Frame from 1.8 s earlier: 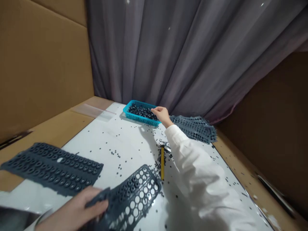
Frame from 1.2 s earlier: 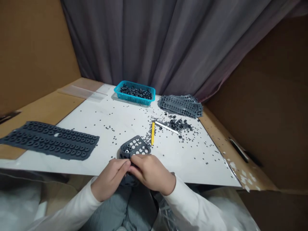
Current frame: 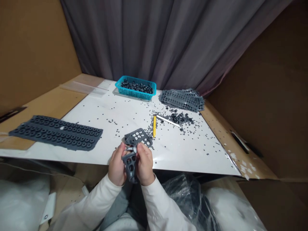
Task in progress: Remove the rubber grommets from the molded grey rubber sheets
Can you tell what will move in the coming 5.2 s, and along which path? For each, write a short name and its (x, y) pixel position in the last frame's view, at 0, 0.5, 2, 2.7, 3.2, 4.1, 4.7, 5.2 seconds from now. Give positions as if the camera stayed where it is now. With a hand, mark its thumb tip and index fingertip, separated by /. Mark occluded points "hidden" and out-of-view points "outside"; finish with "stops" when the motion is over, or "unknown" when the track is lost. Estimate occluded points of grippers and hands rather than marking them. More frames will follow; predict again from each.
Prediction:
grey perforated rubber sheet: (133, 153) (131, 153) (125, 157) (125, 154) (124, 153) (130, 150) (130, 147) (135, 143)
right hand: (144, 142)/(143, 154) (136, 146)/(133, 152) (152, 137)/(148, 147) (148, 80)/(149, 83) (139, 96)/(138, 97) (124, 166)/(131, 165) (145, 146)/(140, 155) (130, 152)/(133, 158)

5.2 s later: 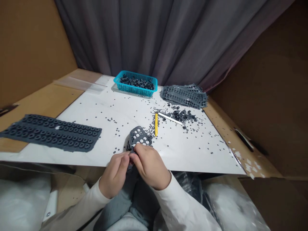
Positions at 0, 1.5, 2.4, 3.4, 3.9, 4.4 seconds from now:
grey perforated rubber sheet: (136, 144) (128, 147) (131, 146) (130, 159) (124, 155) (118, 152)
left hand: (132, 157)/(130, 164) (126, 150)/(124, 159) (131, 148)/(131, 157) (118, 143)/(121, 153) unknown
right hand: (131, 154)/(135, 160) (126, 154)/(128, 163) (134, 151)/(132, 158) (163, 125)/(158, 135) unknown

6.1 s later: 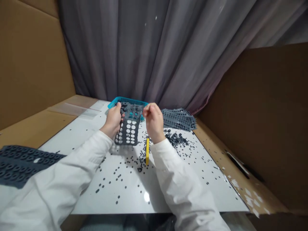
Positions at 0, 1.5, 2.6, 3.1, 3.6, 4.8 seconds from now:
grey perforated rubber sheet: (129, 122) (137, 123) (131, 123) (131, 124) (132, 118) (130, 118)
left hand: (119, 101)/(121, 109) (134, 100)/(131, 107) (136, 105)/(132, 110) (142, 107)/(140, 116) (137, 96)/(134, 104) (133, 97)/(127, 104)

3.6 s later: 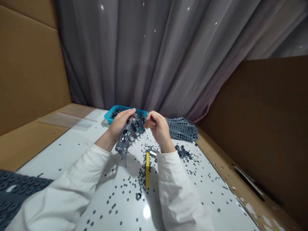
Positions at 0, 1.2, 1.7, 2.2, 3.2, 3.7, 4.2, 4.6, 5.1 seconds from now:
grey perforated rubber sheet: (130, 133) (128, 133) (130, 136) (123, 134) (126, 137) (110, 130) (95, 125) (111, 126) (129, 131)
left hand: (137, 108)/(133, 117) (132, 110)/(125, 117) (138, 115)/(128, 122) (128, 108)/(119, 115) (124, 111)/(113, 117) unknown
right hand: (153, 112)/(150, 121) (147, 110)/(145, 121) (135, 119)/(137, 127) (146, 112)/(143, 121) (141, 115)/(141, 122) (140, 108)/(140, 118) unknown

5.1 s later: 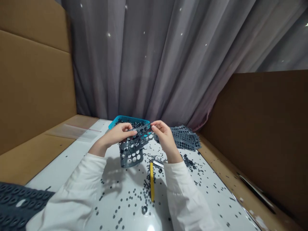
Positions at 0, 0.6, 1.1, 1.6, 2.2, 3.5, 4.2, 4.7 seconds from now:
grey perforated rubber sheet: (134, 142) (144, 149) (137, 153) (133, 144) (140, 150) (139, 154) (147, 162) (132, 154)
left hand: (139, 133)/(132, 134) (147, 136)/(142, 140) (148, 130)/(142, 140) unknown
right hand: (152, 127)/(152, 126) (169, 121)/(168, 122) (145, 133)/(150, 142) (166, 121)/(163, 132) (153, 132)/(154, 139) (144, 136)/(153, 144) (152, 128)/(153, 139) (166, 120)/(160, 128)

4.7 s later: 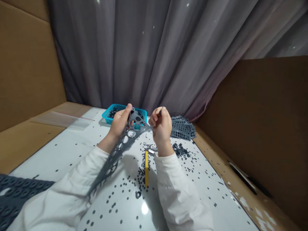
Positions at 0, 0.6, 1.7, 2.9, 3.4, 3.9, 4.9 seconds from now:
grey perforated rubber sheet: (124, 142) (131, 144) (141, 136) (134, 142) (118, 132) (104, 125) (173, 144)
left hand: (132, 103)/(129, 119) (141, 112)/(137, 125) (130, 105)/(130, 115) (130, 105)/(129, 113) (108, 98)/(106, 107) (97, 96)/(96, 103) (157, 149)/(154, 150)
right hand: (163, 106)/(157, 115) (144, 120)/(149, 128) (161, 111)/(158, 123) (157, 111)/(155, 121) (139, 109)/(139, 110) unknown

